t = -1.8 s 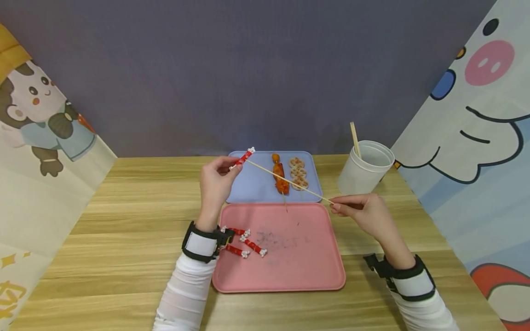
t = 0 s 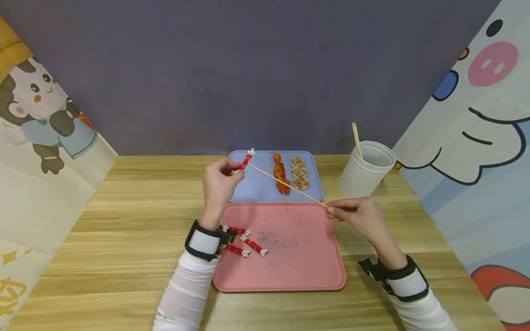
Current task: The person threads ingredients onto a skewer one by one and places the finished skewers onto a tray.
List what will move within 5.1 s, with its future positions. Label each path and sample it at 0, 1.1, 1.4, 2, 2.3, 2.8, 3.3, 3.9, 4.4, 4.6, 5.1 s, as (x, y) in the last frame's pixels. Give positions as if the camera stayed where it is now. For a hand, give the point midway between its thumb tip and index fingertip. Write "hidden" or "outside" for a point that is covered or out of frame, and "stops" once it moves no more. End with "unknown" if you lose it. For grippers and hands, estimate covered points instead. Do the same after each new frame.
red sausage piece with white ends: (245, 162) (247, 165) (248, 167) (247, 166) (245, 163) (246, 161) (271, 174) (273, 180) (288, 190) (294, 195) (298, 199)
left hand: (244, 168) (246, 172) (247, 175) (246, 175) (243, 170) (246, 166) (266, 181) (273, 187) (287, 198) (291, 203) (297, 208)
right hand: (332, 208) (330, 210) (331, 210) (329, 212) (324, 213) (324, 213) (317, 214) (318, 213) (316, 214) stops

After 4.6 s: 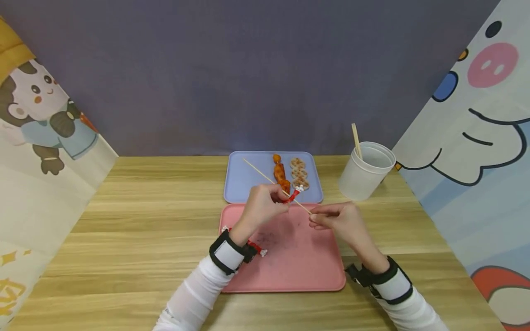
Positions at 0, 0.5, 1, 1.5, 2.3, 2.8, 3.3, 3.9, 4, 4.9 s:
thin bamboo skewer: (279, 188) (280, 187) (291, 183) (309, 185) (317, 185) (298, 184) (284, 182) stops
red sausage piece with white ends: (293, 196) (297, 200) (309, 199) (325, 199) (332, 199) (315, 198) (304, 196) (307, 197) stops
red sausage piece with white ends: (237, 231) (237, 231) (237, 231) (237, 231) (239, 229) (246, 196) (239, 167) (239, 156) stops
left hand: (291, 204) (296, 208) (274, 203) (242, 226) (232, 230) (240, 202) (236, 172) (235, 161) stops
right hand: (314, 215) (313, 217) (329, 211) (344, 212) (351, 212) (335, 208) (324, 207) (328, 209) stops

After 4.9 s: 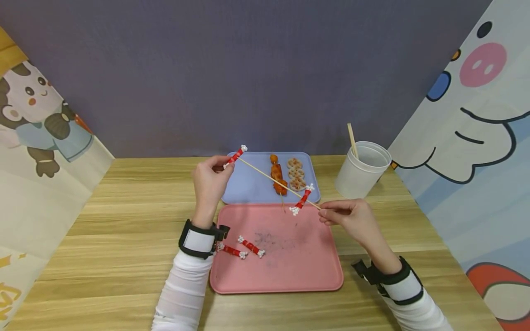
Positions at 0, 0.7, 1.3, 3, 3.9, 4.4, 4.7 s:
thin bamboo skewer: (282, 185) (282, 186) (282, 187) (280, 179) (281, 181) (286, 177) (296, 174)
red sausage piece with white ends: (303, 200) (303, 201) (301, 201) (294, 197) (295, 198) (303, 194) (313, 191)
red sausage piece with white ends: (235, 157) (238, 158) (239, 160) hidden (287, 187) (293, 184) (303, 181)
right hand: (324, 210) (323, 211) (321, 212) (311, 213) (311, 213) (321, 207) (330, 204)

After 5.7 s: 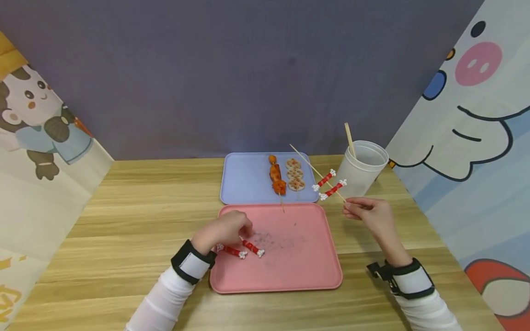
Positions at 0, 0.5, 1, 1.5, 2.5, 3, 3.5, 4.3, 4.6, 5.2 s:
thin bamboo skewer: (319, 175) (319, 174) (318, 174) (296, 176) (282, 177) (281, 182) stops
red sausage piece with white ends: (333, 190) (333, 190) (332, 190) (313, 192) (304, 194) (303, 198) stops
red sausage piece with white ends: (325, 180) (325, 180) (323, 180) (303, 182) (292, 185) (290, 188) stops
red sausage piece with white ends: (252, 246) (251, 247) (251, 246) (249, 216) (244, 168) (237, 154) (238, 150) (238, 151) (241, 152) (242, 156)
left hand: (248, 244) (244, 242) (242, 242) (241, 217) (239, 171) (232, 158) (233, 155) (234, 156) (235, 157) (240, 161)
right hand: (351, 203) (352, 202) (350, 203) (333, 202) (325, 206) (325, 209) stops

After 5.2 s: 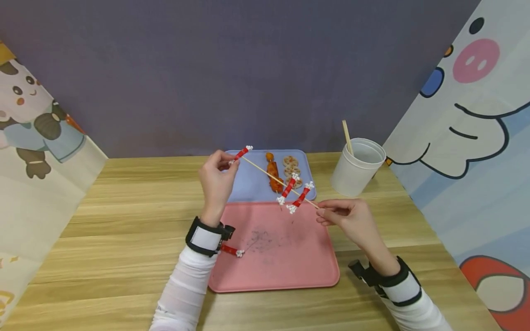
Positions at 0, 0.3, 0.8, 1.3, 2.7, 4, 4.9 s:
thin bamboo skewer: (282, 183) (282, 183) (279, 180) (280, 179) (297, 178) (310, 182) (297, 178)
red sausage piece with white ends: (301, 198) (301, 198) (299, 197) (299, 195) (315, 193) (325, 196) (313, 191)
red sausage piece with white ends: (289, 188) (289, 188) (287, 187) (287, 185) (304, 183) (315, 187) (303, 183)
red sausage piece with white ends: (241, 154) (242, 154) (257, 161) (273, 170) (296, 175) (309, 180) (294, 175)
red sausage piece with white ends: (230, 250) (230, 250) (230, 250) (230, 250) (230, 250) (230, 250) (239, 200)
left hand: (237, 159) (239, 160) (256, 167) (271, 175) (246, 208) (225, 251) (237, 204)
right hand: (323, 210) (322, 210) (318, 209) (318, 208) (333, 204) (343, 206) (332, 202)

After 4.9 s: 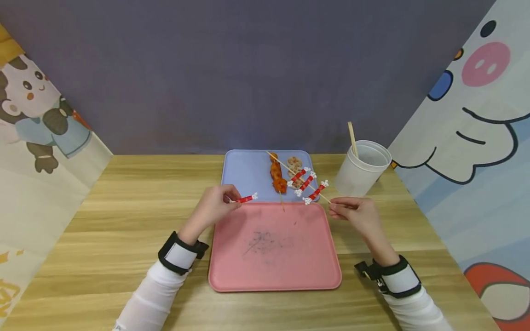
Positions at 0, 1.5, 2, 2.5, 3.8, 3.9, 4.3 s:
thin bamboo skewer: (301, 178) (280, 184) stops
red sausage piece with white ends: (316, 192) (302, 199) stops
red sausage piece with white ends: (306, 184) (290, 189) stops
red sausage piece with white ends: (298, 176) (279, 182) stops
red sausage piece with white ends: (243, 200) (235, 151) (237, 153) (239, 153) (259, 164) (258, 165) (265, 170)
left hand: (241, 204) (232, 154) (234, 156) (235, 157) (254, 169) (257, 171) (263, 175)
right hand: (336, 204) (324, 211) (323, 210) (323, 210) (321, 213) stops

